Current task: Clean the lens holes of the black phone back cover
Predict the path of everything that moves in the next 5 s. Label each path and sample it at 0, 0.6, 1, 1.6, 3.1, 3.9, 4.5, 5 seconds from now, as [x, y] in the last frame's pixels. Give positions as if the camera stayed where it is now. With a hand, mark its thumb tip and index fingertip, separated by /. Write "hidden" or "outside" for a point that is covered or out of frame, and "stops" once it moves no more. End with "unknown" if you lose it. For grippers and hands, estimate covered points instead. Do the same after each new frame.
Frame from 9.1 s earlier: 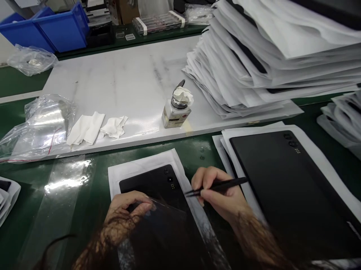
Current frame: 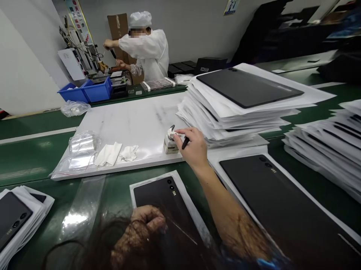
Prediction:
black tweezers: [186, 143] [179, 207] [185, 206] [195, 205] [192, 184] [197, 184] [199, 205] [199, 204]
clear plastic film sheet: [174, 236] [166, 220] [170, 226] [173, 228] [173, 224] [173, 227] stops
left hand: [164, 219]/[162, 224] [164, 204]/[163, 206] [164, 211]/[166, 213] [164, 215]/[168, 216] [164, 215]/[167, 212] [164, 217]/[167, 214] stops
right hand: [172, 132]/[173, 131] [167, 207]/[158, 193] unknown

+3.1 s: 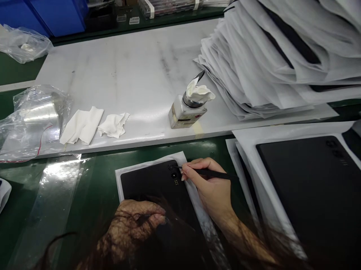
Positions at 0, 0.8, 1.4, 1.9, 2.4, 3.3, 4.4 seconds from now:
black tweezers: [205, 173] [213, 174] [214, 207] [219, 213] [212, 180] hidden [200, 176]
clear plastic film sheet: [172, 231] [172, 233] [171, 231] [172, 231] [172, 232] hidden [173, 238]
right hand: [178, 162]/[191, 172] [184, 161]/[194, 169] [181, 206]/[187, 210] [184, 204]/[196, 211] [180, 171]/[194, 179] unknown

